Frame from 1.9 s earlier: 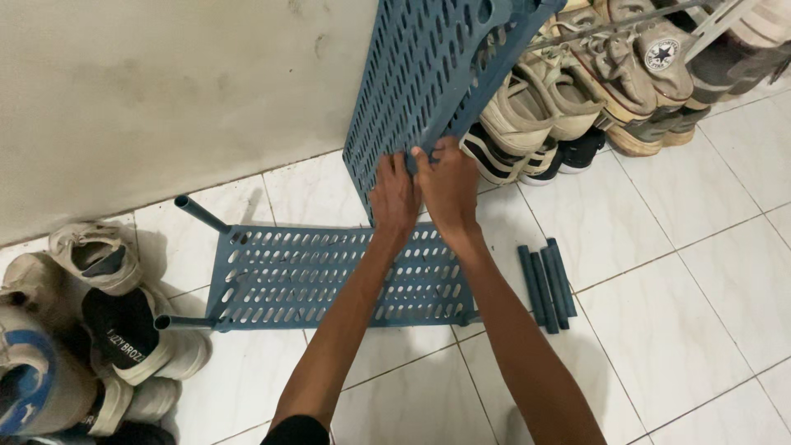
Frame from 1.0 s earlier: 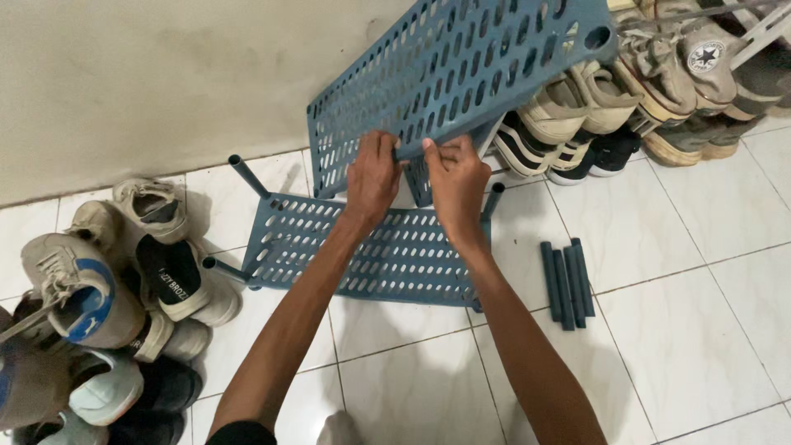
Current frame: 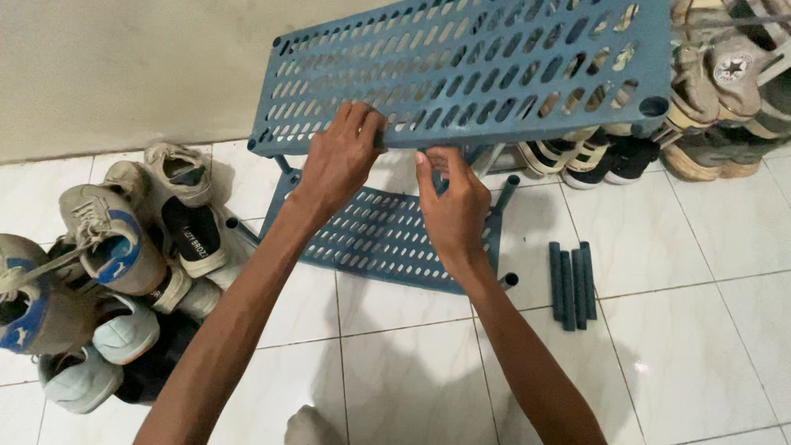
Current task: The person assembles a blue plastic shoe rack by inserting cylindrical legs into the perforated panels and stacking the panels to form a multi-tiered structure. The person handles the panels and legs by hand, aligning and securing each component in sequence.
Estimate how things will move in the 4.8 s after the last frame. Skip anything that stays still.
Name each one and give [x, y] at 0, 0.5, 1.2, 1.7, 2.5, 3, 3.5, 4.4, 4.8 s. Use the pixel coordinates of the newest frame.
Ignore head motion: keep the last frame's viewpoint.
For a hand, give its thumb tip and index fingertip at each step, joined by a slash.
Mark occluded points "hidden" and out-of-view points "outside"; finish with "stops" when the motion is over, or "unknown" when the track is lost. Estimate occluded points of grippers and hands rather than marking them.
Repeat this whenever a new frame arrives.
blue perforated shelf panel: [439, 77] [440, 76] [362, 165] [329, 223] [336, 235] [342, 233] [349, 233] [351, 237] [346, 239]
left hand: [383, 150]/[380, 126] [380, 159]/[377, 133] [313, 231]/[313, 210] [287, 281]/[303, 264] [300, 297]/[318, 277] [302, 295]/[323, 278] [315, 292]/[329, 275] [324, 291]/[344, 281] [336, 286]/[337, 264]
right hand: [418, 158]/[428, 155] [417, 151]/[431, 156] [361, 242]/[376, 241] [354, 305]/[355, 284] [365, 309]/[371, 293] [368, 307]/[374, 291] [372, 305]/[378, 289] [382, 293]/[389, 286] [383, 288]/[390, 284]

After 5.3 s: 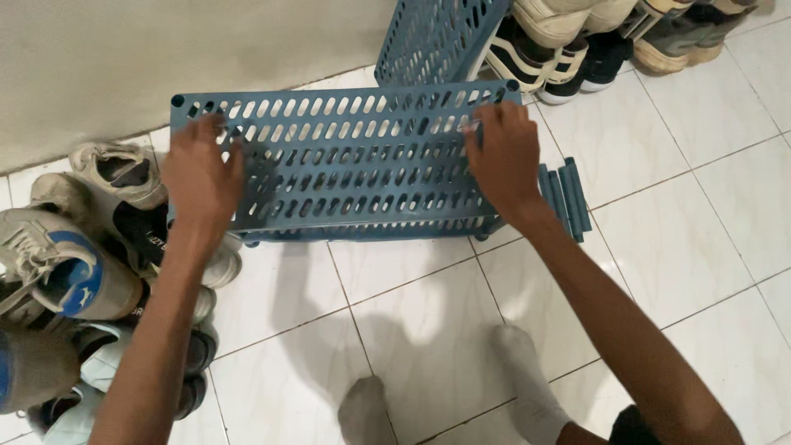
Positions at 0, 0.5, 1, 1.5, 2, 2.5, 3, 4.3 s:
blue perforated shelf panel: [350, 157] [351, 151] [354, 150] [360, 147] [364, 135] [327, 140] [336, 143] [382, 145]
left hand: [237, 141]/[221, 119] [212, 125]/[172, 102] [209, 105]/[197, 103] [212, 108]/[203, 105] [221, 99]/[192, 72] [420, 161]/[423, 129] [475, 199]/[503, 170] [493, 196]/[527, 173]
right hand: [467, 132]/[477, 118] [506, 98]/[513, 97] [502, 91]/[503, 97] [502, 79]/[496, 86] [482, 114]/[504, 79] [457, 168]/[473, 135] [498, 203]/[523, 162] [517, 190]/[522, 184]

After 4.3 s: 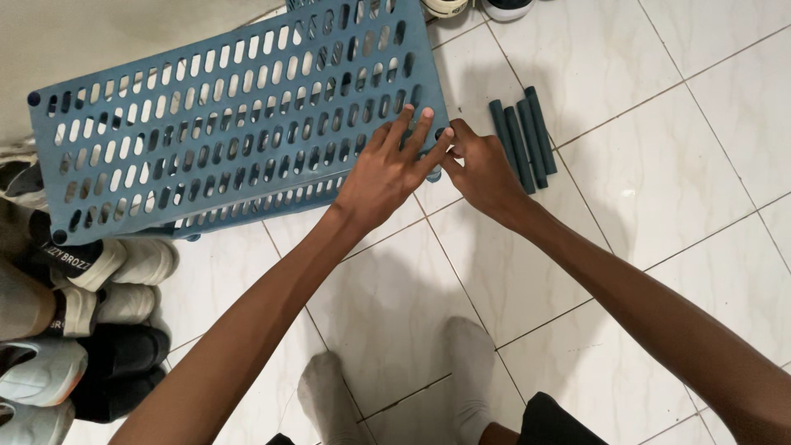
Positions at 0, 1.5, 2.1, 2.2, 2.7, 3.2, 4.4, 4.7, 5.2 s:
blue perforated shelf panel: [241, 120] [200, 137] [167, 131] [169, 125] [178, 121] [160, 126] [155, 124] [159, 122] [125, 135]
left hand: [412, 162]/[445, 129] [125, 253]/[86, 225] [91, 237]/[13, 223] [99, 237]/[28, 221] [103, 226]/[45, 220] [86, 232]/[35, 217] [88, 228]/[39, 213] [86, 227]/[48, 216] [62, 237]/[41, 230]
right hand: [439, 152]/[447, 141] [197, 246]/[176, 222] [86, 240]/[5, 219] [86, 230]/outside [76, 240]/outside [57, 222]/outside [69, 223]/outside [58, 227]/outside [7, 240]/outside

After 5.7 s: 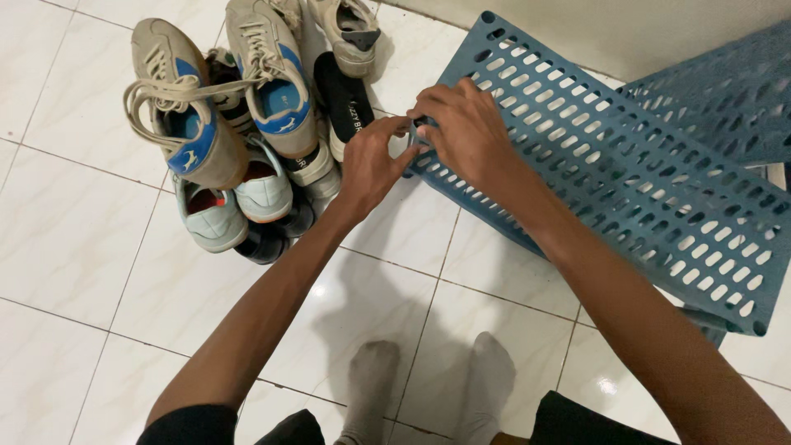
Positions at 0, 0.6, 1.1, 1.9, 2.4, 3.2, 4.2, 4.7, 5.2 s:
blue perforated shelf panel: [603, 173] [612, 190] [611, 194] [587, 188] [601, 192] [583, 194] [554, 188] [570, 188] [558, 185]
left hand: [419, 151]/[406, 125] [408, 140]/[411, 123] [496, 145]/[504, 124] [623, 177]/[629, 160] [680, 190]/[706, 173] [762, 236]/[787, 221] [717, 232]/[700, 214] [733, 231]/[715, 214] [739, 232]/[713, 214]
right hand: [423, 135]/[417, 118] [426, 142]/[415, 117] [506, 161]/[516, 132] [623, 176]/[643, 155] [666, 201]/[674, 183] [765, 256]/[769, 233] [710, 249]/[726, 226] [738, 238]/[738, 230] [721, 235]/[716, 232]

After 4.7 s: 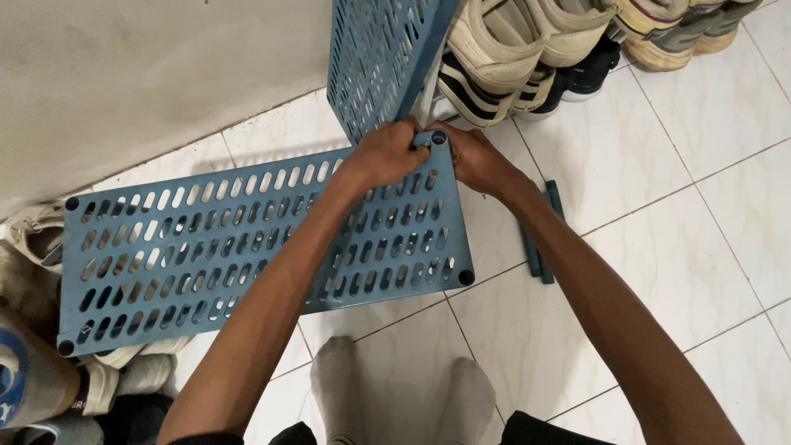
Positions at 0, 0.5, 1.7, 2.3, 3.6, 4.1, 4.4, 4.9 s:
left hand: [424, 151]/[411, 143] [427, 149]/[409, 145] [420, 150]/[421, 141] [423, 148]/[420, 141] [417, 152]/[423, 146] [425, 144]/[419, 144] [430, 149]/[424, 145] [435, 149]/[427, 145]
right hand: [428, 156]/[425, 148] [428, 155]/[427, 154] [428, 162]/[428, 148] [428, 161]/[429, 148] [445, 142]/[430, 141] [433, 133]/[429, 140] [432, 138]/[429, 147] [436, 141]/[434, 146]

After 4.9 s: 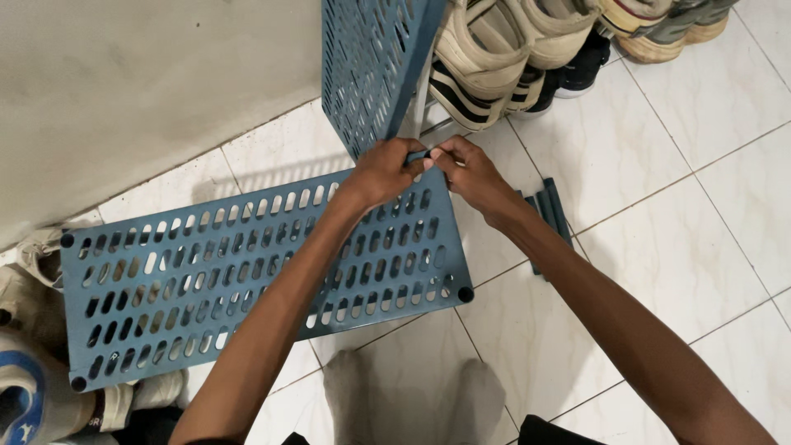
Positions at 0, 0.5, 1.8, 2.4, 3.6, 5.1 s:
blue cylindrical plastic leg: [531, 210] [531, 210] [531, 210] [531, 210] [540, 205] [415, 168]
left hand: [432, 162]/[424, 157] [430, 165]/[425, 155] [426, 177]/[418, 134] [471, 184]/[480, 143] [534, 231]/[543, 207] [397, 174]/[396, 155]
right hand: [432, 154]/[430, 159] [435, 152]/[434, 161] [430, 152]/[430, 155] [486, 160]/[486, 161] [569, 243]/[573, 219] [440, 190]/[444, 170]

